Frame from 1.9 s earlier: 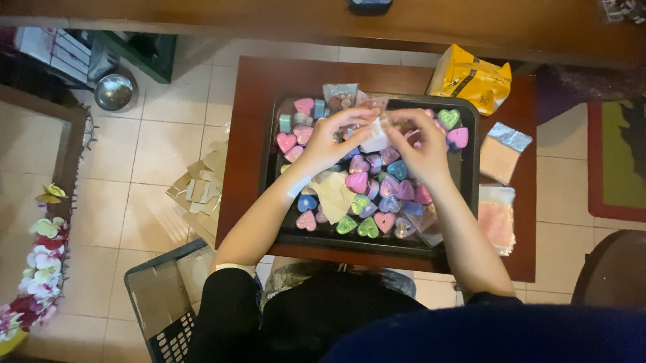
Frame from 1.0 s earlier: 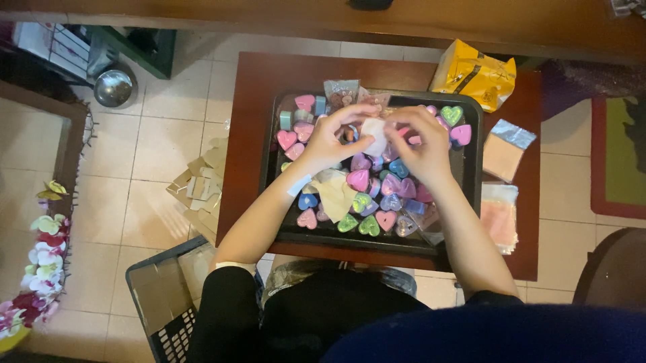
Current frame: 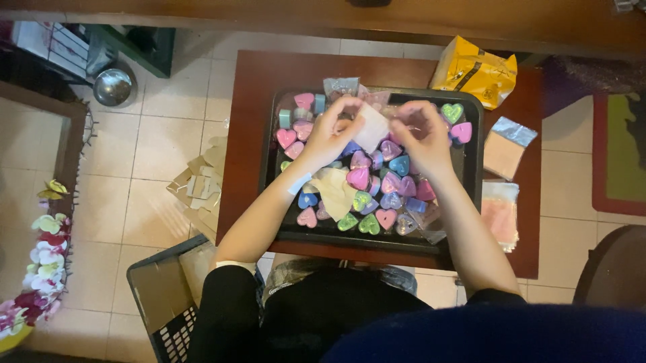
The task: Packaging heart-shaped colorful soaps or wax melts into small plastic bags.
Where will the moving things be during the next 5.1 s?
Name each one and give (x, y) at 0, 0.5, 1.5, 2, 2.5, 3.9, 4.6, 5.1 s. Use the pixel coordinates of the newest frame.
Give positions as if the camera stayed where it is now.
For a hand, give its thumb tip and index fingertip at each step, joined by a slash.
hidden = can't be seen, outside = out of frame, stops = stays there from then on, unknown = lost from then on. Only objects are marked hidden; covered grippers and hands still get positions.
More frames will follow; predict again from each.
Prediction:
small plastic bag with pale backing: (370, 128) (363, 135) (371, 131) (374, 132) (389, 114) (378, 136) (388, 129) (398, 113)
left hand: (362, 122)/(361, 104) (356, 115)/(356, 116) (360, 122)/(361, 115) (362, 124)/(363, 98) (363, 124)/(362, 95) (368, 134)/(369, 127) (377, 141)/(372, 133) (344, 122)/(347, 123)
right hand: (394, 124)/(401, 113) (388, 133)/(383, 129) (391, 134)/(395, 123) (390, 137)/(407, 128) (403, 117)/(415, 106) (379, 140)/(380, 127) (392, 125)/(389, 118) (405, 117)/(411, 92)

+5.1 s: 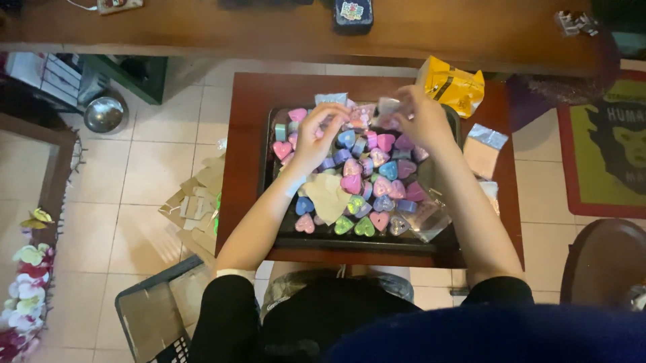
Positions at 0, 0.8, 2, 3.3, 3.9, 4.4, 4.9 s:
beige wiping cloth: (326, 195) (326, 195) (362, 141) (290, 136) (302, 134) stops
bright pink heart-shaped soap: (351, 184) (351, 184) (370, 149) (302, 136) hidden hidden hidden
left hand: (341, 120)/(344, 122) (344, 164)/(336, 149) (351, 146)/(359, 143) (286, 134)/(290, 118) (300, 143)/(293, 123) (293, 151)/(288, 127) (294, 149)/(288, 125)
right hand: (396, 117)/(401, 93) (383, 155)/(377, 136) (372, 162)/(375, 144) (292, 151)/(285, 123) (295, 148)/(291, 117) (296, 146)/(293, 121) (298, 145)/(303, 123)

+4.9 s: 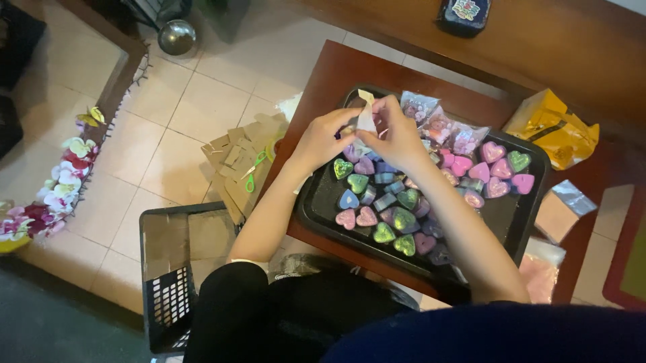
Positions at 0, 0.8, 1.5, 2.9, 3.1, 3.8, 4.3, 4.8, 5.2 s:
beige wiping cloth: (364, 121) (362, 127) (357, 131) (321, 172) (328, 171) (335, 175) stops
bright pink heart-shaped soap: hidden hidden (371, 129) (352, 172) (350, 173) (373, 170) (366, 171) (462, 177) (448, 176)
left hand: (356, 136)/(360, 109) (360, 135)/(357, 120) (356, 140)/(363, 118) (322, 162)/(317, 157) (326, 164)/(321, 158) (331, 167)/(327, 147) (341, 155)/(326, 146) (401, 172)/(403, 148) (433, 197)/(457, 169)
right hand: (360, 133)/(374, 112) (364, 137)/(369, 113) (359, 148)/(357, 121) (341, 182)/(346, 154) (350, 179)/(352, 162) (366, 182)/(368, 155) (347, 186)/(355, 157) (452, 193)/(458, 157) (439, 189)/(460, 158)

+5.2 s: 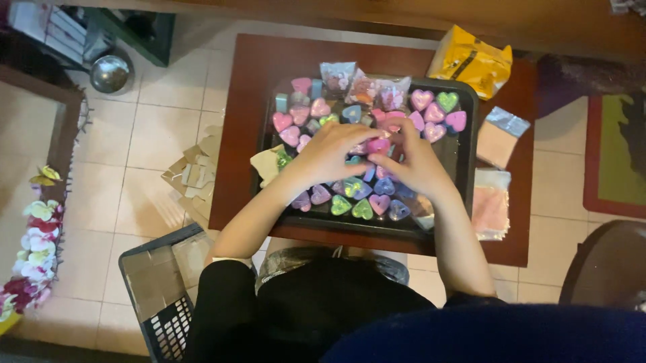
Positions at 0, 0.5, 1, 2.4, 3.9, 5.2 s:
bright pink heart-shaped soap: (378, 145) (371, 143) (377, 150) (322, 137) (292, 114) (279, 121)
left hand: (371, 169)/(382, 136) (371, 161)/(375, 133) (376, 169)/(380, 136) (325, 151)/(323, 124) (304, 127)/(290, 100) (287, 132)/(277, 107)
right hand: (372, 160)/(384, 124) (385, 159)/(394, 126) (467, 145)/(476, 120) (485, 146)/(490, 138) (334, 150)/(320, 122) (306, 125)/(302, 114)

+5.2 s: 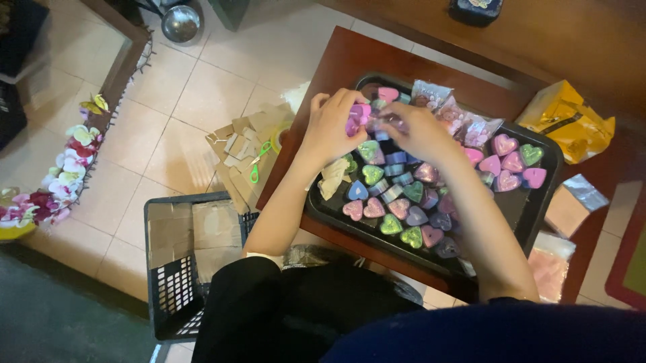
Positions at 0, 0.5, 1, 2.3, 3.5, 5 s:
bright pink heart-shaped soap: (358, 117) (359, 116) (429, 169) (572, 223) (435, 155) (465, 165)
small plastic bag with peach backing: hidden hidden hidden (643, 194) hidden (440, 179)
left hand: (362, 131)/(363, 104) (365, 128)/(364, 101) (438, 184)/(433, 157) (575, 225)/(579, 202) (425, 148)/(441, 145) (443, 172)/(446, 164)
right hand: (382, 128)/(381, 117) (400, 113)/(413, 104) (556, 203)/(565, 188) outside (439, 189)/(446, 170) (460, 181)/(482, 162)

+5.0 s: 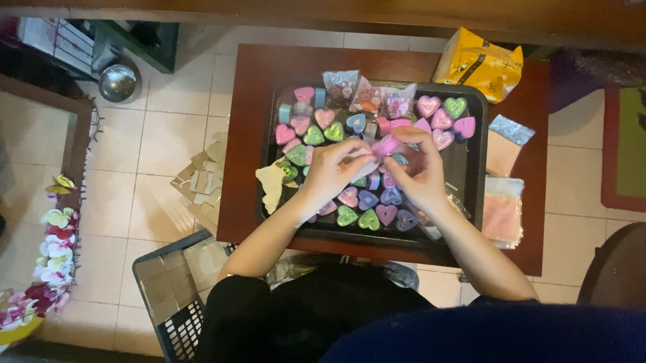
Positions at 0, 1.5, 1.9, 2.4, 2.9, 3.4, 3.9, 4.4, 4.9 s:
small plastic bag with peach backing: (367, 165) (364, 158) (364, 157) (374, 160) (376, 161) (378, 163) (381, 164) (377, 160) (383, 159)
left hand: (368, 158)/(369, 149) (372, 158)/(370, 124) (368, 155)/(363, 124) (369, 154)/(366, 124) (363, 150)/(362, 146) (366, 152)/(369, 142) (359, 145)/(366, 148) (367, 151)/(364, 144) (364, 153)/(361, 133)
right hand: (386, 162)/(398, 138) (384, 161)/(388, 145) (374, 176)/(376, 150) (393, 155)/(394, 151) (395, 154)/(398, 150) (397, 152)/(398, 146) (403, 150)/(400, 150) (393, 155)/(395, 149) (401, 153)/(404, 138)

